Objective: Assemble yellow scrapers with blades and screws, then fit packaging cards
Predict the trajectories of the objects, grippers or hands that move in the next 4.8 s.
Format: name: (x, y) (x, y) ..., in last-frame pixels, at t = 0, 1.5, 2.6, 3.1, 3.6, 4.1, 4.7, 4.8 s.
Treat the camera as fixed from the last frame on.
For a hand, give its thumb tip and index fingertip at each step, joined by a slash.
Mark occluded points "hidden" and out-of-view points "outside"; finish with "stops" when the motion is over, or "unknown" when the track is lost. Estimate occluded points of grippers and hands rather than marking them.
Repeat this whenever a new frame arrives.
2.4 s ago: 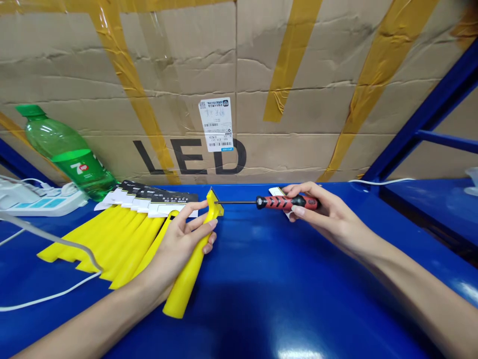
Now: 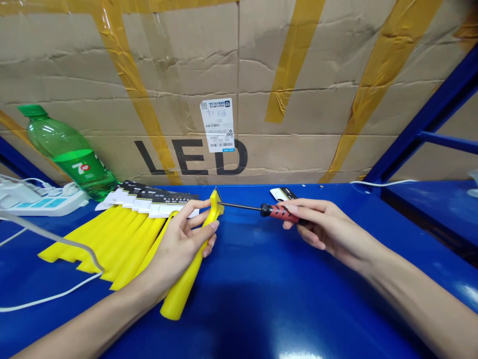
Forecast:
yellow scraper: (195, 256) (233, 231) (218, 204) (222, 205) (237, 201) (244, 207) (254, 218) (253, 218)
red and black screwdriver: (278, 212) (209, 230) stops
black and white packaging card: (283, 195) (292, 202) (283, 209) (266, 221) (284, 206) (284, 210) (281, 230) (281, 235)
left hand: (228, 220)/(214, 205) (250, 195)/(257, 212) (209, 196)/(211, 191) (212, 202)/(213, 191) (206, 194)/(215, 189) (210, 201)/(216, 197) (228, 205)/(222, 201) (227, 204)/(222, 201)
right hand: (284, 206)/(275, 209) (292, 219)/(286, 209) (287, 198)/(291, 216) (268, 225)/(286, 219) (284, 214)/(287, 189) (285, 221)/(287, 196) (280, 225)/(267, 213) (279, 232)/(267, 220)

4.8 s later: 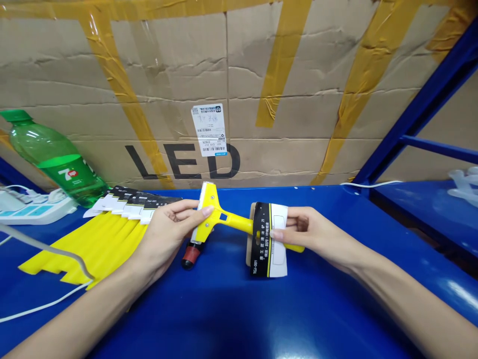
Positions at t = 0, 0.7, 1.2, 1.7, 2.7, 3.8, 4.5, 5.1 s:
yellow scraper: (243, 223) (267, 258) (277, 254) (262, 226) (226, 237) (147, 258) (167, 235) (168, 230)
red and black screwdriver: (196, 246) (196, 246) (196, 246) (196, 246) (196, 246) (196, 246) (196, 246) (211, 227)
black and white packaging card: (268, 240) (254, 259) (254, 245) (280, 199) (261, 222) (181, 211) (187, 199) (187, 199)
left hand: (216, 210)/(213, 206) (234, 222)/(223, 224) (227, 207)/(233, 219) (242, 227)/(240, 221) (222, 250)/(225, 231) (159, 252)/(163, 246) (173, 227)/(182, 215) (183, 222)/(184, 216)
right hand: (268, 237)/(257, 224) (260, 259)/(261, 239) (260, 236)/(258, 223) (277, 203)/(274, 184) (260, 215)/(268, 216) (171, 204)/(178, 203) (191, 216)/(195, 214) (211, 222)/(214, 220)

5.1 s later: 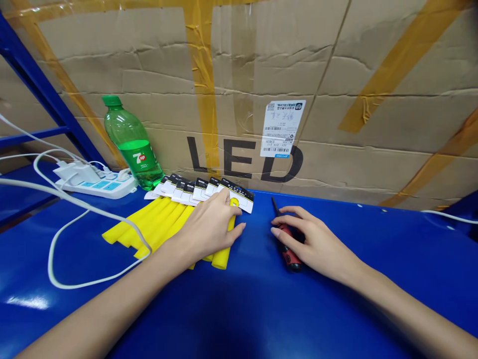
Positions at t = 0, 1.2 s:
red and black screwdriver: (285, 236) (275, 228)
left hand: (244, 222)/(240, 215) (261, 231)/(255, 237)
right hand: (275, 229)/(271, 225) (327, 244)/(356, 261)

